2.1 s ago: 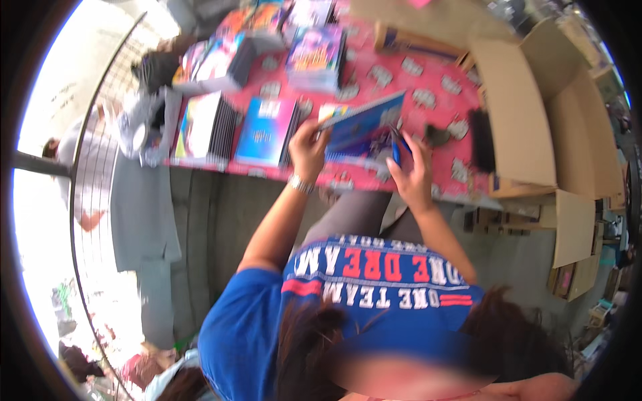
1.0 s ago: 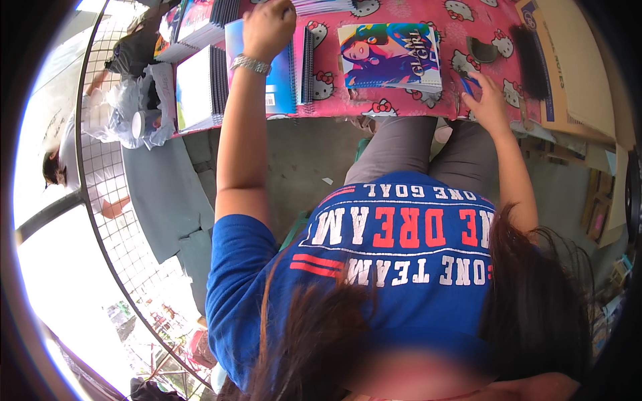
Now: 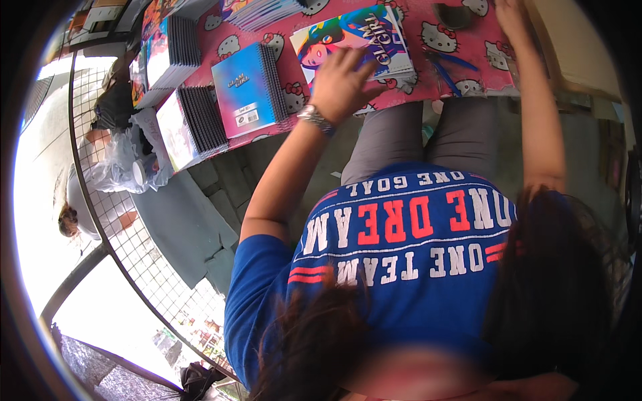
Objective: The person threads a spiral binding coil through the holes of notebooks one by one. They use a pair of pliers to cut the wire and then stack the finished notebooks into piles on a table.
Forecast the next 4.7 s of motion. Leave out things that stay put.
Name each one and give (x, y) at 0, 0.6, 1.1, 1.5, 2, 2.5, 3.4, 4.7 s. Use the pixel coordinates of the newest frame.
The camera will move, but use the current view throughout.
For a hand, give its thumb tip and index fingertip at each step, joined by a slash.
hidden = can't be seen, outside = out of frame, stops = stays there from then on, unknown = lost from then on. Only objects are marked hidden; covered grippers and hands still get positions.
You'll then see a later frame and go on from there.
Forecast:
dark green rubber pad: (454, 15) (454, 15) (454, 15) (454, 15) hidden hidden hidden (419, 47)
blue and pink Glam Girl notebook: (351, 46) (318, 39) (335, 29) (340, 26) (345, 26) (347, 24) (340, 24) (357, 38)
black spiral binding coil: hidden hidden hidden hidden (448, 52) (446, 63) (422, 50) (429, 73)
left hand: (375, 79)/(379, 58) (368, 32)/(372, 18) (399, 35)/(410, 20) (392, 25)/(387, 11) (399, 29)/(390, 13) (399, 25)/(391, 11) (379, 37)/(375, 18) (390, 64)/(383, 37)
right hand: outside (389, 50)/(379, 20) (394, 40)/(394, 31) (403, 18)/outside (429, 25)/(418, 11) (429, 32)/(422, 20) (426, 9)/(416, 7) (443, 63)/(397, 31)

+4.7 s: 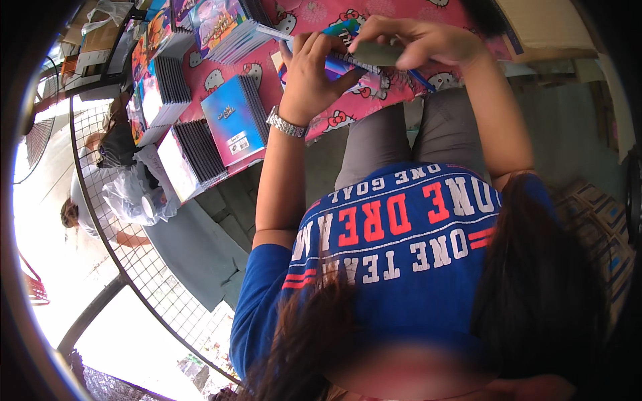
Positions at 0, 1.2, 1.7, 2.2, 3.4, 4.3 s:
blue-handled pliers: (419, 78) (419, 78) (419, 78) (419, 78) (419, 78) (324, 89)
dark green rubber pad: (377, 53) (347, 28) (309, 31) (311, 8) (416, 12) (404, 21)
blue and pink Glam Girl notebook: (321, 56) (328, 67) (321, 66) (330, 57) (346, 38) (320, 45)
black spiral binding coil: (391, 76) (376, 63) (341, 52) (350, 33) (341, 15) (299, 39)
left hand: (356, 75)/(344, 50) (323, 62)/(312, 44) (294, 54)/(282, 37) (301, 43)/(285, 28) (307, 39)/(297, 34) (301, 66)/(288, 56)
right hand: (398, 64)/(354, 42) (363, 40)/(318, 27) (334, 30)/(297, 24) (321, 1)/(299, 5) (403, 21)/outside (341, 107)/(327, 67)

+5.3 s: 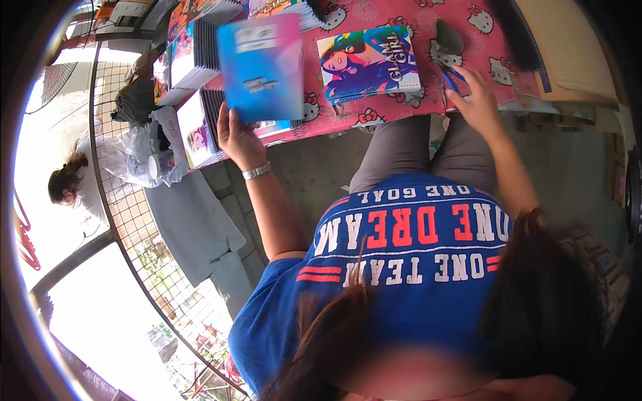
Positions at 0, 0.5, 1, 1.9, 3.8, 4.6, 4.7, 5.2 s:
blue-handled pliers: (451, 79) (457, 91) stops
dark green rubber pad: (449, 37) (449, 37) (449, 37) (449, 37) (443, 47) (424, 55) (434, 50) (416, 47)
blue and pink Glam Girl notebook: (261, 68) (259, 101) (260, 101) (270, 92) stops
blue and pink Glam Girl notebook: (368, 63) (368, 63) (368, 63) (374, 54) (364, 40) (367, 44) (362, 39) (365, 47)
black spiral binding coil: (222, 74) (282, 94) (236, 107) (244, 105) stops
black spiral binding coil: hidden hidden hidden hidden hidden (432, 75) (433, 71) (446, 89)
left hand: (231, 110)/(227, 102) (240, 132)/(233, 129) (284, 82)/(270, 77) (367, 44)/(373, 33) (388, 49)/(389, 31) (400, 68)/(397, 49) (395, 57)/(391, 39) (388, 56)/(387, 36)
right hand: (450, 89)/(455, 65) (496, 32)/(504, 24) (500, 33)/(504, 25) (491, 13)/(485, 2) (439, 51)/(429, 30) (439, 54)/(419, 54) (452, 45)/(428, 44) (432, 62)/(428, 41)

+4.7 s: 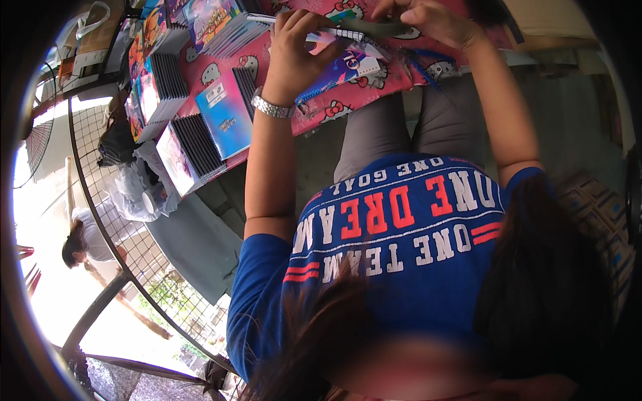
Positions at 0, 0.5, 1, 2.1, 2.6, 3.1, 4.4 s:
dark green rubber pad: (376, 28) (368, 26) (380, 16) (377, 18) (390, 34) (360, 38) (333, 9)
blue and pink Glam Girl notebook: (309, 32) (316, 39) (312, 46) (327, 52) (330, 49) (330, 51) (338, 50)
black spiral binding coil: (386, 48) (409, 62) (410, 64) (398, 58) (410, 69) (391, 58) (376, 46)
left hand: (343, 44)/(333, 27) (337, 44)/(330, 25) (336, 54)/(327, 39) (347, 62)/(332, 44) (353, 62)/(342, 41) (346, 57)/(336, 32) (291, 41)/(287, 22)
right hand: (398, 17)/(375, 21) (390, 37)/(382, 17) (373, 27)/(388, 5) (399, 16)/(359, 19) (410, 40)/(360, 20) (386, 45)/(352, 30) (343, 18)/(319, 12)

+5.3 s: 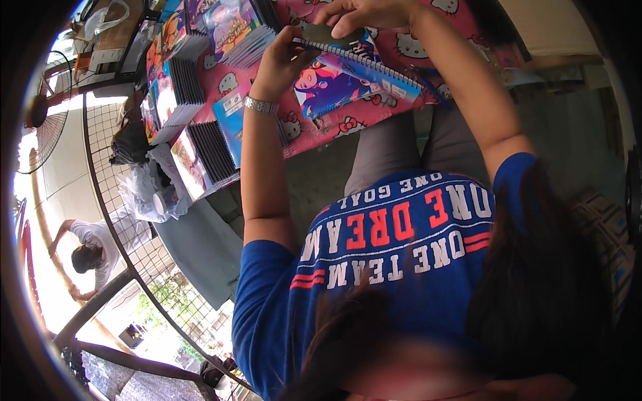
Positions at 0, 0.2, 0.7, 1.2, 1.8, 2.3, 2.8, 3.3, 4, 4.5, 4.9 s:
blue-handled pliers: (431, 83) (431, 83) (411, 83) (306, 81) (444, 73) (452, 75) stops
dark green rubber pad: (331, 35) (398, 6) (410, 12) stops
blue and pink Glam Girl notebook: (359, 69) (360, 53) (328, 33) (337, 28) (232, 123) (244, 122) (247, 114) (242, 122) stops
blue and pink Glam Girl notebook: (333, 81) (333, 81) (333, 81) (333, 81) (333, 81) (333, 81) (333, 81) (345, 71) (353, 84) (329, 93) (322, 76)
black spiral binding coil: (366, 63) (358, 37) (296, 31) (306, 27) (247, 113) (264, 114) stops
left hand: (317, 50)/(309, 37) (306, 48)/(301, 38) (290, 52)/(287, 53) (292, 61)/(285, 53) (211, 82)/(212, 74) (241, 123)/(225, 111) (249, 97)/(229, 85) (348, 96)/(366, 81) (346, 51)/(346, 39) (354, 58)/(351, 48) (362, 54)/(356, 45)
right hand: (336, 38)/(318, 35) (393, 21)/outside (411, 87)/(411, 58) (327, 83)/(314, 52) (450, 81)/(443, 53) (476, 10)/(482, 3) outside outside (382, 50)/(371, 31) (384, 49)/(368, 40) (382, 50)/(381, 38)

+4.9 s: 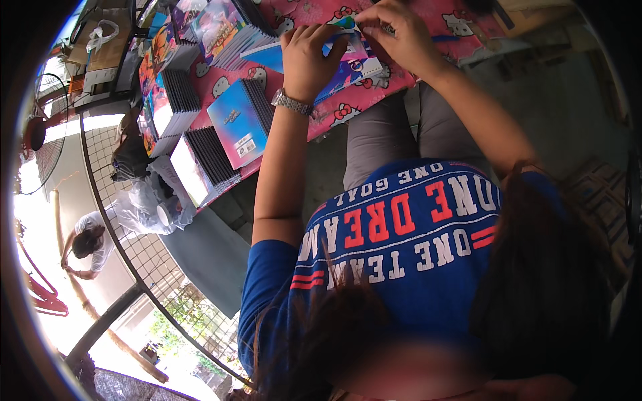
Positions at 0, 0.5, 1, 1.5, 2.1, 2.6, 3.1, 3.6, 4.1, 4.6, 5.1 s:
dark green rubber pad: outside outside outside outside (388, 28) (372, 33) (372, 13) (387, 20) (354, 27) (351, 22) (339, 25)
blue and pink Glam Girl notebook: (304, 48) (307, 48) (307, 45) (300, 47) (319, 51) (324, 47) (328, 45) (358, 59) (356, 52) (364, 63) (363, 60)
black spiral binding coil: (379, 48) (377, 38) hidden hidden (409, 68) (414, 61) (408, 51) (425, 62) (397, 47) (392, 55) (382, 51)
left hand: (346, 38)/(339, 30) (346, 38)/(340, 30) (343, 40)/(346, 26) (345, 46)/(347, 35) (361, 61)/(348, 44) (358, 60)/(346, 38) (332, 47)/(319, 23) (346, 49)/(341, 34) (330, 47)/(314, 35) (329, 56)/(318, 42) (328, 53)/(313, 40)
right hand: (364, 31)/(361, 19) (365, 34)/(355, 25) (368, 35)/(360, 19) outside (410, 30)/(361, 22) (396, 41)/(355, 31) (387, 22)/(348, 15) (413, 25)/(361, 14) (371, 37)/(341, 25) (366, 27)/(324, 25) (357, 26)/(318, 25)

